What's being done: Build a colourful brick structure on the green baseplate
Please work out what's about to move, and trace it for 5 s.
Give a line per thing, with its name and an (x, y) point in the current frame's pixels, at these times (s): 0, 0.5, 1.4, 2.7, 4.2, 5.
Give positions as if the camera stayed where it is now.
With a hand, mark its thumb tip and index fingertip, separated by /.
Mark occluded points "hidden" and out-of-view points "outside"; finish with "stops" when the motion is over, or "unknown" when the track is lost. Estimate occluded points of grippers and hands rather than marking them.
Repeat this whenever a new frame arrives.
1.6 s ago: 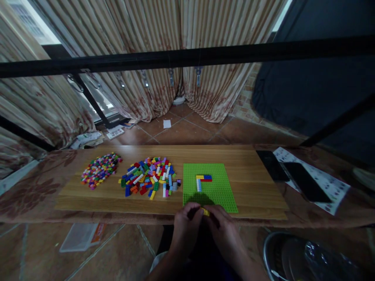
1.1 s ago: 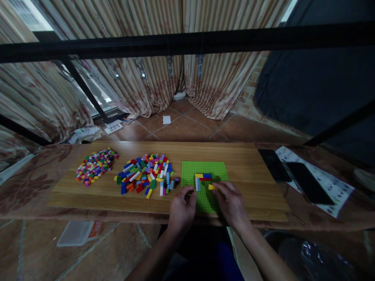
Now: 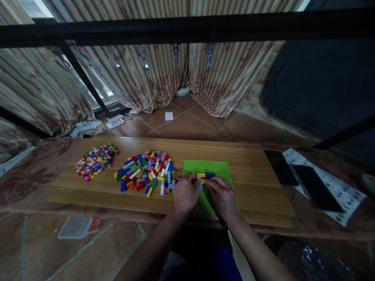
left hand: (198, 181)/(197, 180) (200, 180)/(197, 181) (201, 188)/(199, 179) (215, 201)/(208, 183) (167, 210)/(163, 195) (165, 211)/(162, 196)
right hand: (208, 185)/(203, 182) (207, 186)/(201, 185) (235, 204)/(224, 193) (227, 200)/(220, 194) (177, 194)/(173, 188) (166, 166)/(164, 163)

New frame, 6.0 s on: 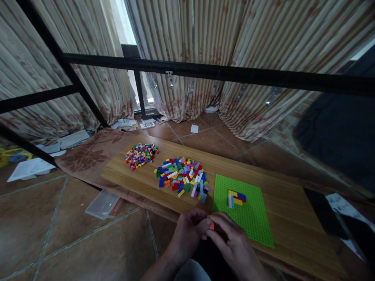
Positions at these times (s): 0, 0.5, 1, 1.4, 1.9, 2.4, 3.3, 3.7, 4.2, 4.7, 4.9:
small orange brick: (212, 226) (233, 237) (259, 213) (248, 204) (249, 204) (245, 202) stops
left hand: (214, 219)/(212, 223) (224, 235)/(221, 240) (193, 180)/(194, 179) (198, 178)/(198, 174) (237, 214)/(237, 199) (238, 216)/(239, 201) (238, 217)/(239, 202) (232, 216)/(232, 198) (234, 222)/(235, 206) stops
right hand: (209, 229)/(205, 224) (229, 242)/(227, 235) (258, 215)/(254, 210) (251, 205)/(247, 202) (251, 207)/(246, 203) (249, 206)/(245, 201) (249, 210)/(238, 204) (257, 211)/(247, 200) (255, 217)/(248, 205) (236, 212)/(233, 195) (235, 212)/(233, 195)

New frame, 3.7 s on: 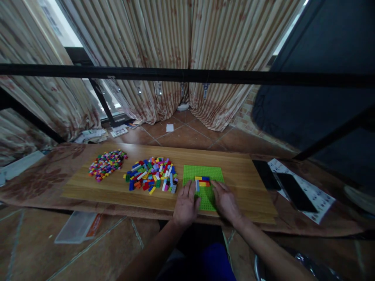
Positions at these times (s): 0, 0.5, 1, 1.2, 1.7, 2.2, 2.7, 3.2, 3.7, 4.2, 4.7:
long white brick: (196, 186) (196, 186) (196, 186) (196, 186) (196, 186) (196, 186) (195, 184) (194, 185) (196, 194) (195, 192) (195, 189)
left hand: (198, 199)/(196, 183) (201, 204)/(200, 189) (202, 204)/(201, 191) (201, 203)/(201, 191) (199, 204)/(200, 188) (193, 197)/(192, 185) (194, 191)/(194, 186) (191, 189)/(194, 186) (197, 197)/(198, 196) (200, 199)/(200, 202) (195, 194)/(197, 200)
right hand: (217, 189)/(210, 182) (215, 194)/(211, 186) (202, 195)/(199, 181) (201, 195)/(199, 181) (212, 176)/(212, 165) (204, 182)/(201, 178) (207, 189)/(202, 186) (209, 190)/(204, 185) (199, 200)/(194, 192) (198, 204)/(193, 195) (196, 201)/(193, 186)

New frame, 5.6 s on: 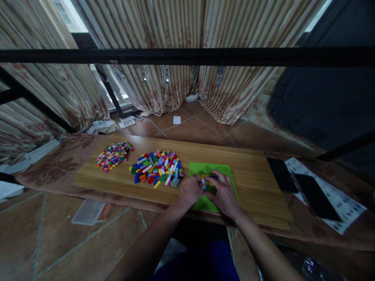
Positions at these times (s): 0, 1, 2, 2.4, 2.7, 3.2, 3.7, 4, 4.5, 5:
left hand: (200, 183)/(202, 183) (201, 183)/(202, 185) (205, 187)/(200, 185) (205, 188)/(200, 187) (205, 188)/(200, 188) (198, 204)/(198, 204) (171, 216)/(172, 219) (160, 225)/(161, 228) (149, 230)/(153, 234) (162, 220)/(164, 225)
right hand: (206, 191)/(204, 178) (206, 190)/(203, 184) (224, 195)/(220, 191) (220, 193)/(214, 189) (225, 193)/(218, 189) (228, 200)/(224, 193) (222, 204)/(222, 197) (201, 202)/(200, 194) (176, 187)/(177, 180) (176, 188)/(178, 181)

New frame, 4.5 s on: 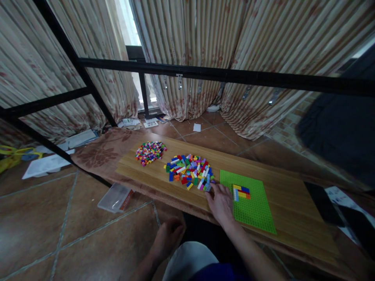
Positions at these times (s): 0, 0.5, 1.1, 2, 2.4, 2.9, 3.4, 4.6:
grey brick: (207, 187) (212, 188) (222, 205) (257, 204) (249, 200) (249, 202) (249, 201) (241, 196)
left hand: (182, 228)/(184, 232) (195, 221)/(195, 226) (205, 221)/(204, 222) (232, 203)/(233, 201) (232, 204)/(235, 201) (232, 204)/(234, 202) (232, 205)/(234, 202) (237, 192)/(234, 192)
right hand: (209, 191)/(209, 185) (209, 192)/(211, 186) (225, 207)/(221, 202) (262, 208)/(257, 201) (252, 202)/(251, 197) (254, 206)/(251, 199) (252, 204)/(251, 197) (246, 199)/(242, 197)

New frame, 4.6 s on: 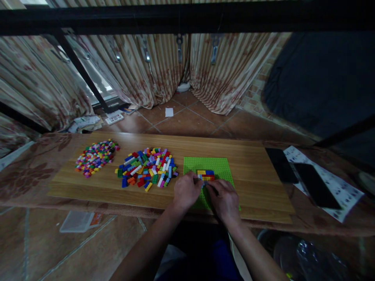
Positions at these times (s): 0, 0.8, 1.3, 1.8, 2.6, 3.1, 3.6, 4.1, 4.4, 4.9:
left hand: (200, 181)/(198, 180) (201, 180)/(197, 177) (216, 205)/(210, 183) (218, 202)/(210, 181) (211, 213)/(202, 187) (164, 234)/(166, 216) (170, 248)/(175, 230) (171, 247)/(175, 230) stops
right hand: (208, 186)/(206, 184) (211, 188)/(206, 185) (228, 191)/(221, 185) (221, 186)/(213, 182) (238, 194)/(234, 186) (221, 199)/(226, 190) (170, 196)/(169, 189) (165, 186)/(163, 181) (152, 188)/(150, 183) (135, 188)/(135, 189)

